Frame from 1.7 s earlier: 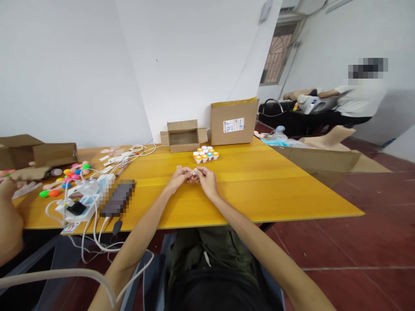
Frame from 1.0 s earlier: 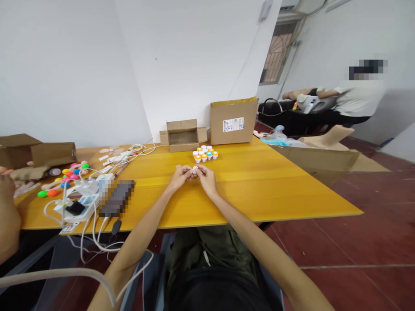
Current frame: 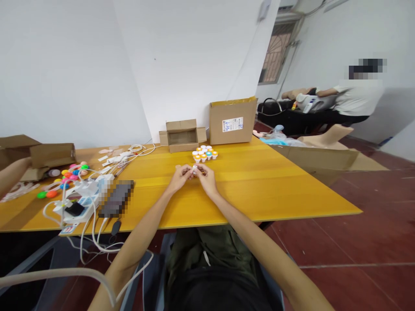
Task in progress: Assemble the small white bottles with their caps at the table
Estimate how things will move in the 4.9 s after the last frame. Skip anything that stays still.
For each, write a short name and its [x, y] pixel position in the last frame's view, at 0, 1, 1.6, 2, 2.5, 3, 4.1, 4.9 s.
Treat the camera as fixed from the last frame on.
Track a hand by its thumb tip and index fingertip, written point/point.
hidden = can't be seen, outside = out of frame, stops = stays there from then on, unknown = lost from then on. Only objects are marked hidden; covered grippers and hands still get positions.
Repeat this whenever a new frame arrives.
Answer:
small white cap: [195, 168] [195, 169] [202, 166] [203, 168] [199, 172] [197, 173] hidden hidden
right hand: [193, 169]/[191, 167] [193, 168]/[191, 168] [200, 165]/[199, 165] [201, 167]/[202, 167] [196, 171]/[196, 171] [194, 173]/[192, 173] [193, 173]/[187, 173] [194, 173]/[188, 175]

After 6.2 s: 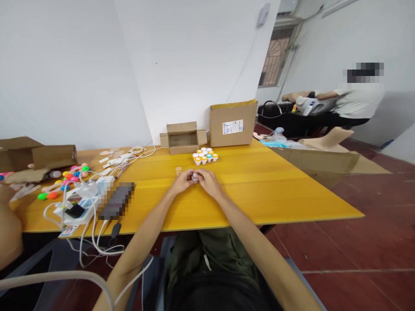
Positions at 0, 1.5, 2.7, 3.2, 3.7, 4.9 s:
right hand: [195, 175]/[190, 177] [195, 176]/[192, 178] [194, 175]/[189, 175] [191, 165]/[188, 166] [176, 170]/[175, 168] [193, 174]/[191, 174]

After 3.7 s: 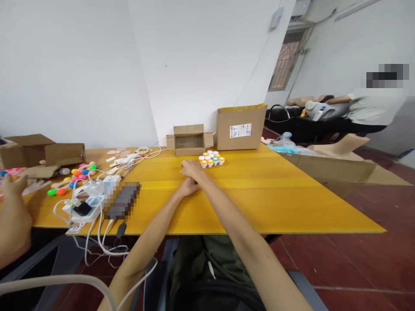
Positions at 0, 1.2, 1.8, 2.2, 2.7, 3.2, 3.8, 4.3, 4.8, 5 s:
left hand: [203, 185]/[202, 181] [202, 182]/[199, 175] [203, 179]/[200, 172] [204, 181]/[201, 173] [204, 179]/[200, 172] [204, 179]/[200, 173] stops
right hand: [182, 172]/[181, 170] [200, 177]/[197, 177] [199, 175]/[200, 175] [198, 174]/[200, 176] [199, 173]/[200, 175] [201, 175]/[201, 176] stops

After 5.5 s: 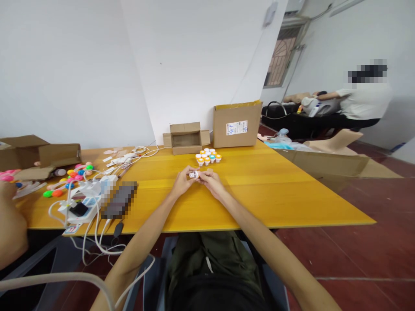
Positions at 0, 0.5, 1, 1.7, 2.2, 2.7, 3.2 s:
right hand: [196, 174]/[196, 176] [197, 171]/[196, 176] [203, 170]/[199, 169] [201, 170]/[203, 167] [199, 173]/[201, 170] [197, 175]/[199, 173] [197, 176]/[197, 173]

